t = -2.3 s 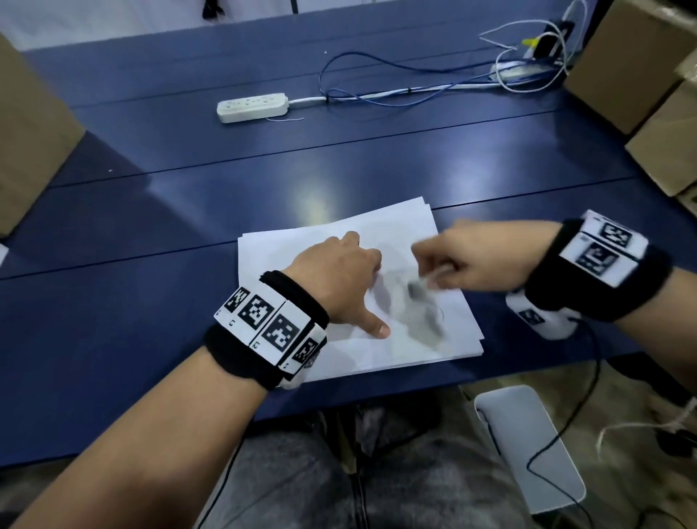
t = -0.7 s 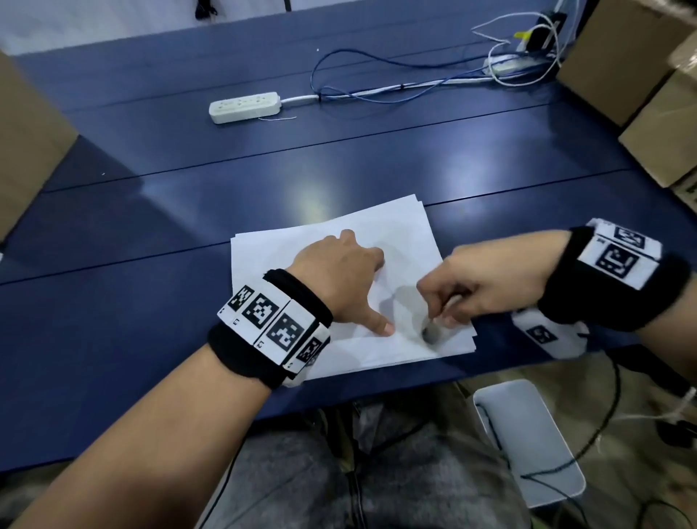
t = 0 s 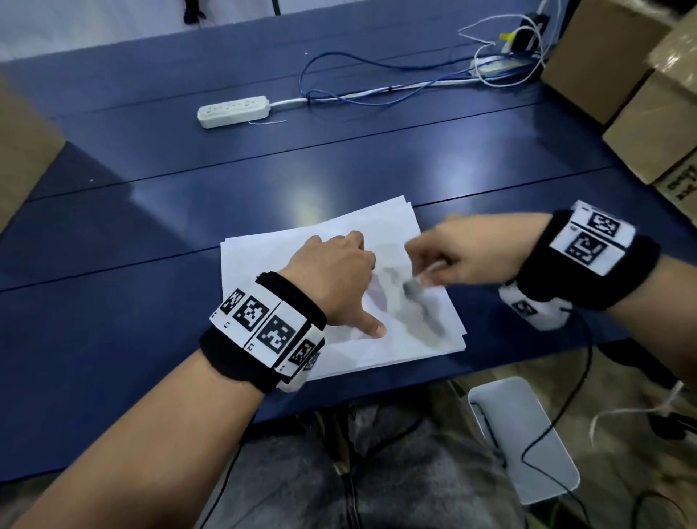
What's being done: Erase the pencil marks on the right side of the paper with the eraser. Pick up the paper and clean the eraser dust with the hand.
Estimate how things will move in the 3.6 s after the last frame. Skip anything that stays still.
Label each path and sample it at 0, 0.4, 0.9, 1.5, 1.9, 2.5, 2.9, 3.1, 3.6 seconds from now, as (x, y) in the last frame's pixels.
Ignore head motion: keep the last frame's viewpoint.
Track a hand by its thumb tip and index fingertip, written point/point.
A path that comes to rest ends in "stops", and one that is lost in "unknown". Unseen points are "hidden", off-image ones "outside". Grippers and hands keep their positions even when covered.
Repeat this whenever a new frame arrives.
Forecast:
white eraser: (423, 277) (431, 301) (435, 302) (445, 309) (451, 317) (428, 256) (449, 237) (474, 238) hidden
left hand: (391, 331)/(365, 280) (388, 333)/(365, 280) (388, 332)/(362, 280) (386, 333)/(360, 280) (385, 333)/(366, 278) (391, 333)/(390, 271) (387, 331)/(386, 258) (353, 315)/(345, 249) (282, 324)/(243, 328)
right hand: (421, 284)/(426, 277) (430, 300)/(430, 293) (431, 302)/(431, 297) (443, 313)/(441, 308) (452, 325)/(450, 321) (427, 263)/(428, 258) (447, 248)/(456, 239) (471, 248)/(489, 240) (399, 270)/(412, 265)

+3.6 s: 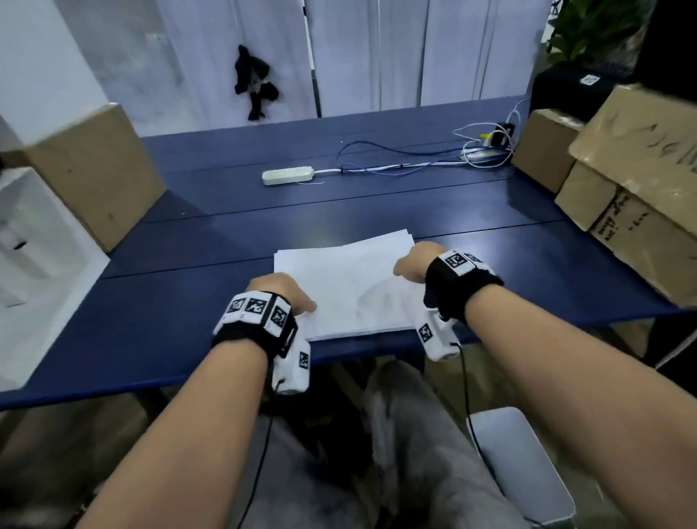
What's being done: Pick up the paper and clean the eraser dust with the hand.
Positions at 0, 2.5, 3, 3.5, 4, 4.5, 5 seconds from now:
stack of white paper sheets: (351, 286) (482, 444) (482, 430) (502, 440) (488, 437) (481, 437) (490, 441)
left hand: (314, 305)/(287, 305) (454, 433)/(447, 431) (447, 420)/(442, 417) (460, 420)/(456, 420) (453, 423)/(451, 417) (448, 423)/(442, 418) (465, 436)/(444, 438)
right hand: (399, 271)/(410, 272) (482, 425)/(475, 430) (482, 433)/(473, 437) (477, 419)/(462, 401) (508, 414)/(494, 402) (514, 446)/(516, 434) (511, 420)/(525, 456)

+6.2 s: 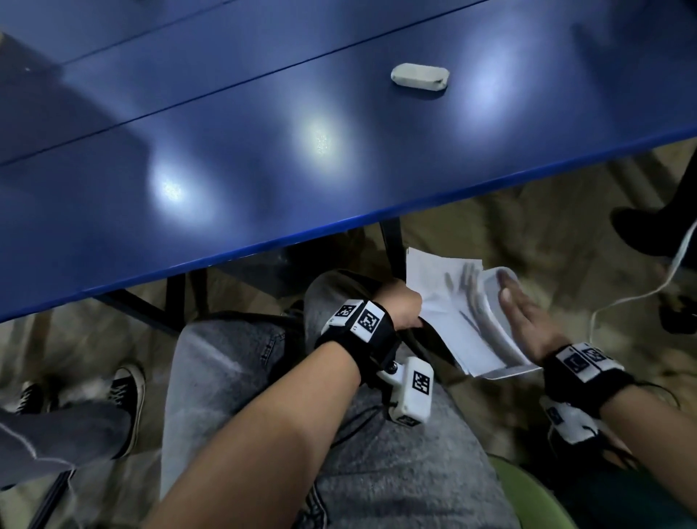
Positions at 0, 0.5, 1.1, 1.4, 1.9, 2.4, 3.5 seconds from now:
stack of white paper sheets: (454, 309) (458, 313) (457, 307) (457, 306) (453, 312) (451, 317) (245, 80)
left hand: (419, 318)/(406, 305) (423, 319)/(406, 308) (425, 315)/(410, 301) (416, 311)/(400, 298) (418, 314)/(402, 302) (406, 313)/(396, 309) (151, 79)/(145, 98)
right hand: (499, 284)/(494, 274) (493, 292)/(504, 291) (504, 299)/(495, 286) (489, 339)/(488, 354) (491, 336)/(497, 350) (480, 330)/(499, 335) (335, 15)/(350, 17)

